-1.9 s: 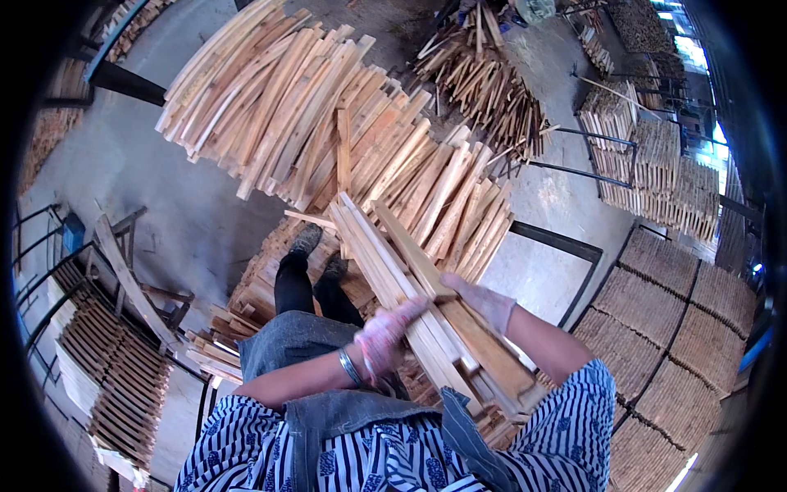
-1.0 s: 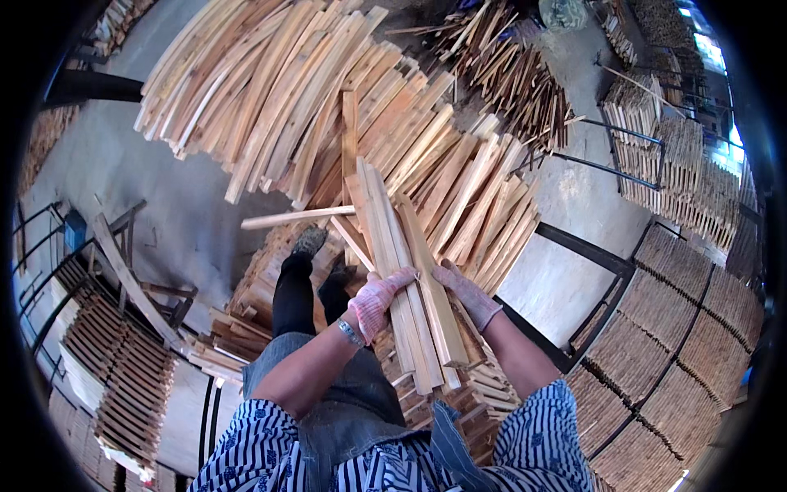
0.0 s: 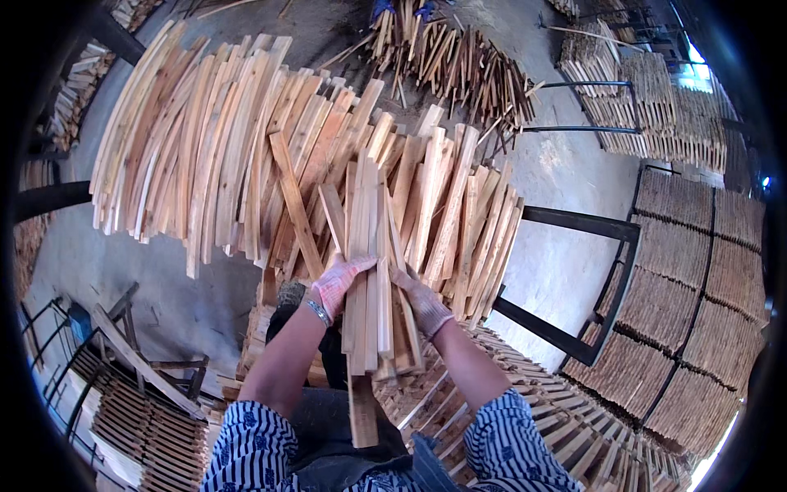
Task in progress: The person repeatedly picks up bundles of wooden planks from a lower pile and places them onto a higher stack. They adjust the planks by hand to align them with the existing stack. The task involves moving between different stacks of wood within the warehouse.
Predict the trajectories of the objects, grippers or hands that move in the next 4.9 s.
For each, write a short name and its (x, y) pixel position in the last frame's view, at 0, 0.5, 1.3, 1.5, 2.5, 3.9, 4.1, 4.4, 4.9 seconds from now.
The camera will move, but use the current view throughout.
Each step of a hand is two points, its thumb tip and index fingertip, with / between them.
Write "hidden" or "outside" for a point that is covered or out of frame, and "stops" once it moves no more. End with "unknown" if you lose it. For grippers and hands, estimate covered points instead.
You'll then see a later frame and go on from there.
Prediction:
bundle of pale wooden planks: (371, 271) (385, 304) hidden hidden outside outside outside stops
left hand: (378, 258)/(372, 256) (400, 336)/(344, 296) unknown
right hand: (393, 270)/(397, 267) (412, 340)/(426, 303) unknown

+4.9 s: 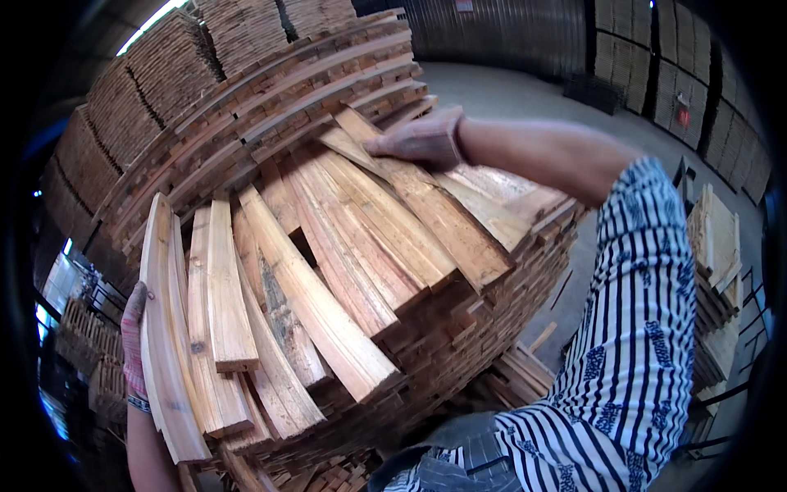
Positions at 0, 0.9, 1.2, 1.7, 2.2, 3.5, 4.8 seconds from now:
bundle of pale wooden planks: (176, 332) (165, 346) (165, 338) (172, 327) (167, 297) (185, 332) (174, 331)
brown wooden plank: (428, 203) (422, 192) (447, 154) (431, 175) (431, 175) hidden hidden
pale wooden plank: (449, 197) (419, 211) (419, 211) (419, 211) (419, 211) hidden hidden
pale wooden plank: hidden hidden hidden hidden hidden (247, 300) (417, 180)
knotted wooden plank: hidden hidden hidden hidden hidden (283, 296) (410, 223)
left hand: (140, 282)/(177, 277) (124, 292)/(166, 285) (128, 295)/(166, 285) (130, 291)/(166, 281) (138, 291)/(171, 284) (145, 284)/(187, 279) (139, 289)/(177, 280)
right hand: (360, 150)/(368, 165) (374, 185)/(365, 153) (398, 151)/(392, 131) (405, 133)/(396, 119) (384, 153)/(367, 140) (196, 269)/(225, 254) (376, 171)/(373, 141)

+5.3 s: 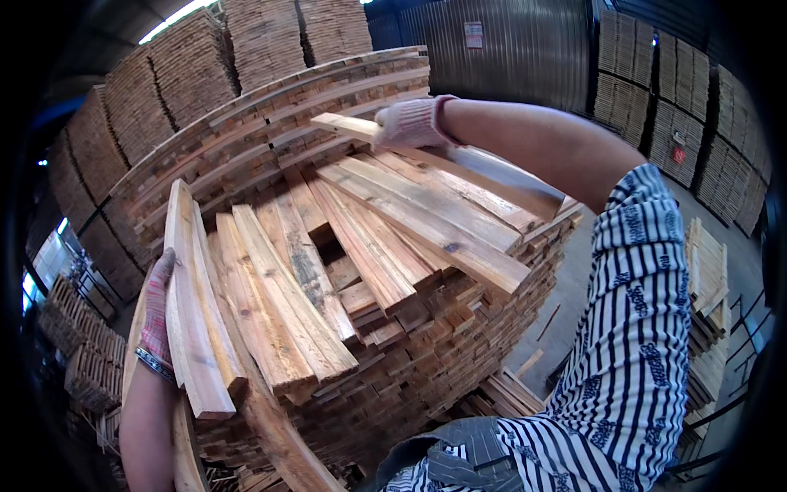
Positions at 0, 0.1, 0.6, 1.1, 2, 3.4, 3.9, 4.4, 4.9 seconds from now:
bundle of pale wooden planks: (197, 301) (175, 315) (183, 302) (174, 312) (190, 311) (66, 161) (84, 209) (98, 220) (121, 215)
pale wooden plank: (437, 160) (412, 196) (410, 200) (454, 199) hidden hidden hidden hidden hidden
yellowish wooden plank: hidden hidden hidden hidden (278, 295) (300, 299) stops
left hand: (170, 250)/(207, 253) (150, 262)/(190, 265) (157, 254)/(195, 256) (145, 259)/(181, 256) (160, 261)/(197, 265) unknown
right hand: (380, 158)/(378, 139) (336, 188)/(342, 160) (362, 199)/(359, 175) (409, 165)/(409, 162) (241, 273)/(251, 245) unknown

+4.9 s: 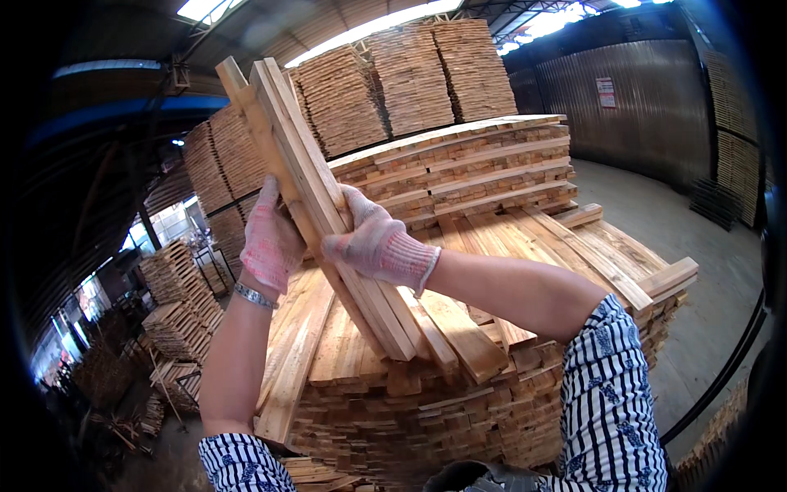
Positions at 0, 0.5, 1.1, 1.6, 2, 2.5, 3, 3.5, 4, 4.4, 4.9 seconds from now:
bundle of pale wooden planks: (314, 215) (335, 289) (322, 304) (327, 322) (321, 318) (293, 321) (323, 334) (321, 325) (322, 328) (317, 320) (321, 315)
small bunch of wooden planks: (338, 215) (552, 210) (617, 231) hidden hidden hidden hidden hidden hidden hidden hidden
yellowish wooden plank: (461, 330) (461, 330) (461, 330) (461, 330) (461, 330) (460, 332) (515, 280) (587, 264) (577, 251) (577, 280) (586, 276)
narrow knotted wooden plank: hidden (380, 245) (380, 245) (380, 245) (379, 245) (430, 296) (481, 271) (564, 273) (561, 290) stops
left hand: (268, 174)/(300, 172) (328, 226)/(342, 238) (322, 260)/(339, 272) (348, 275)/(340, 274) (336, 277)/(328, 273) (305, 239)/(309, 246) (339, 272)/(335, 267) stops
right hand: (317, 241)/(328, 189) (540, 208)/(536, 189) (600, 213)/(604, 224) (468, 225)/(482, 191) (363, 254)/(388, 216) (383, 301)/(408, 256) (453, 259)/(456, 226) (537, 247)/(557, 237) (538, 251)/(551, 225) (534, 271)/(542, 230) (543, 282)/(539, 233)

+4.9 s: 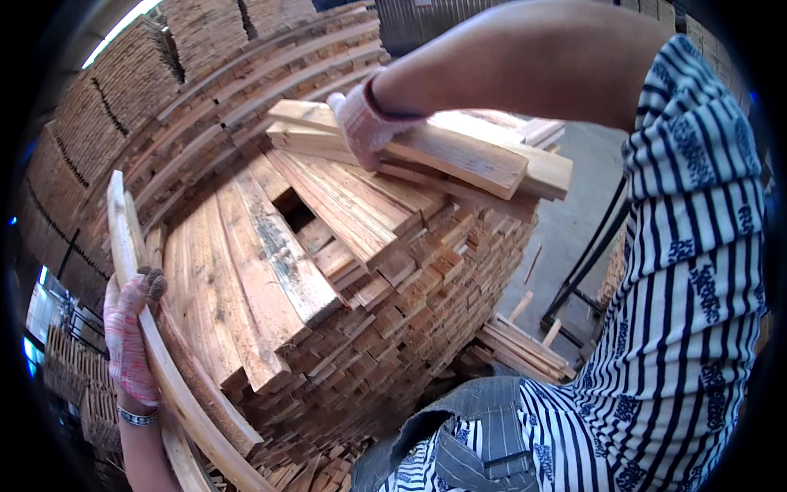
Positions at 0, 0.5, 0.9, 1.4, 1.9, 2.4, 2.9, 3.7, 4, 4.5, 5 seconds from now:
bundle of pale wooden planks: (150, 338) (143, 333) (141, 316) (144, 330) (191, 274) hidden hidden hidden hidden hidden hidden
yellowish wooden plank: (430, 148) (426, 96) (440, 115) hidden hidden hidden hidden hidden hidden hidden hidden
narrow knotted wooden plank: (406, 175) (406, 175) (406, 175) (406, 175) (325, 113) (406, 29) (458, 103) hidden hidden hidden hidden
left hand: (133, 279)/(141, 268) (132, 293)/(133, 273) (135, 293)/(127, 271) (134, 293)/(128, 271) (125, 161)/(146, 176) (196, 79)/(206, 52) (237, 264)/(212, 250) (233, 264)/(212, 251) (223, 261)/(209, 250) (270, 245)/(279, 211) (325, 252)/(301, 236)
right hand: (376, 171)/(355, 120) (391, 106)/(351, 71) (405, 107)/(406, 90) (364, 134)/(367, 120) (240, 87)/(232, 91) (315, 9)/outside (434, 93)/(425, 86) (426, 88)/(422, 70) (448, 400)/(381, 473) (477, 420)/(442, 414) (434, 413)/(423, 400)

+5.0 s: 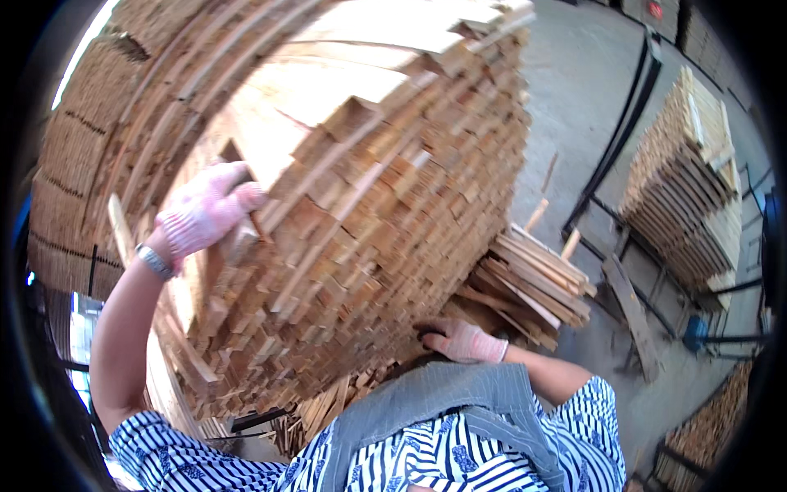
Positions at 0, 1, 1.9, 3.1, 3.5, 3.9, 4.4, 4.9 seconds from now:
bundle of several wooden planks: hidden (549, 290) (547, 285) (528, 303) (554, 327) (539, 314) (571, 296) (596, 69)
left hand: (261, 189)/(249, 178) (313, 222)/(296, 165) (520, 305)/(521, 318) (517, 318)/(516, 325) (535, 337)/(530, 347) (533, 306)/(534, 318) (556, 328)/(550, 314) (552, 278)/(518, 204)
right hand: (427, 340)/(418, 325) (545, 349)/(541, 355) (546, 292)/(556, 286) (531, 309)/(522, 325) (559, 327)/(540, 346) (541, 306)/(531, 313) (570, 327)/(564, 330) (672, 201)/(677, 132)

